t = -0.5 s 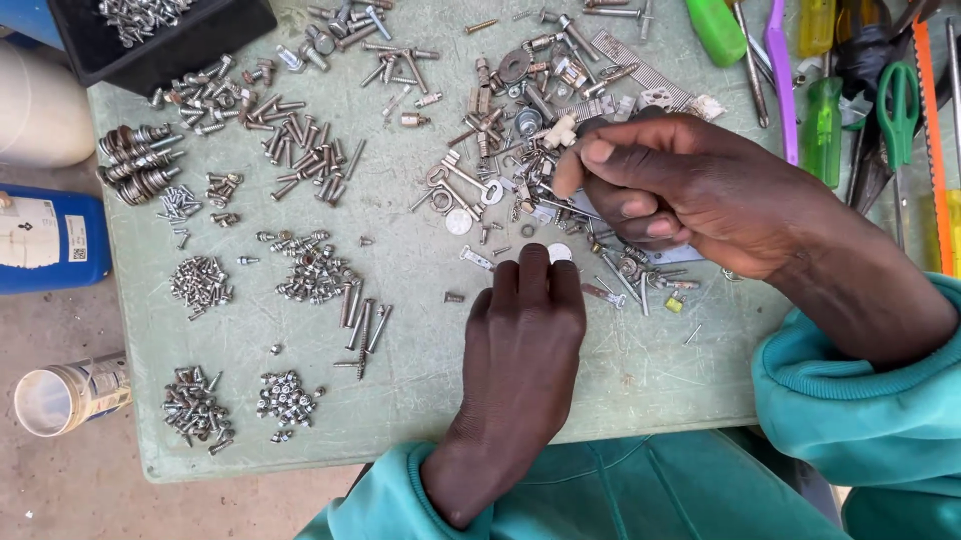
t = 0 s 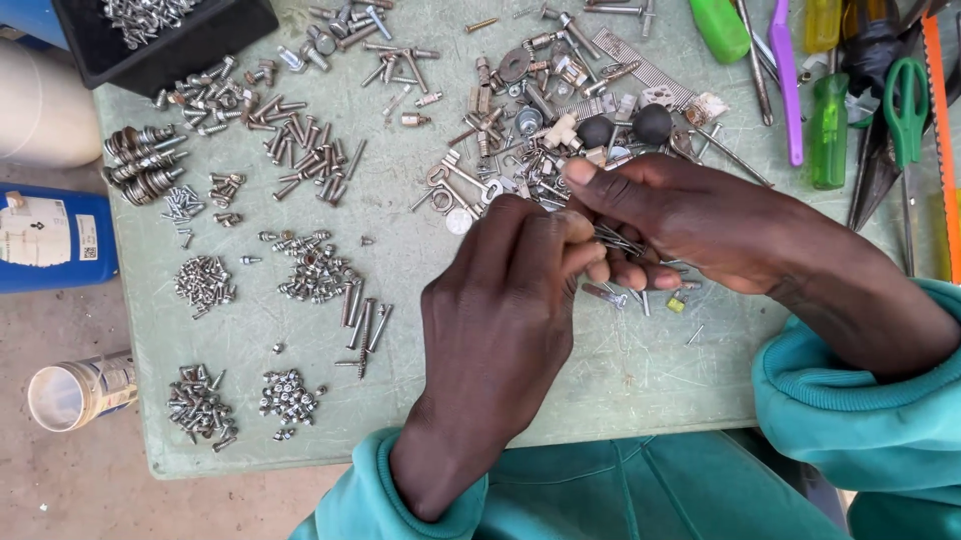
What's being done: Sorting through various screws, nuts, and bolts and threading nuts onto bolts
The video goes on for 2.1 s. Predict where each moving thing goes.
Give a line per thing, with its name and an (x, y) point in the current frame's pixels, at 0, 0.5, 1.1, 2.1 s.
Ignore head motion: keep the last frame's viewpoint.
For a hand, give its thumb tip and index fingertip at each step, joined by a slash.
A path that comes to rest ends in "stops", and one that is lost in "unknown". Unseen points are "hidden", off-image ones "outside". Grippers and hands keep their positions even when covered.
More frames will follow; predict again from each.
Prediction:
bunch of thin metal nails: (617, 240) (624, 234) (632, 226) (634, 205)
left hand: (582, 241)/(572, 242) (577, 294)/(596, 282) (595, 213)/(587, 212) (621, 316)/(599, 320)
right hand: (566, 169)/(583, 270) (602, 122)/(625, 205) (579, 162)/(596, 262) (601, 158)/(609, 240)

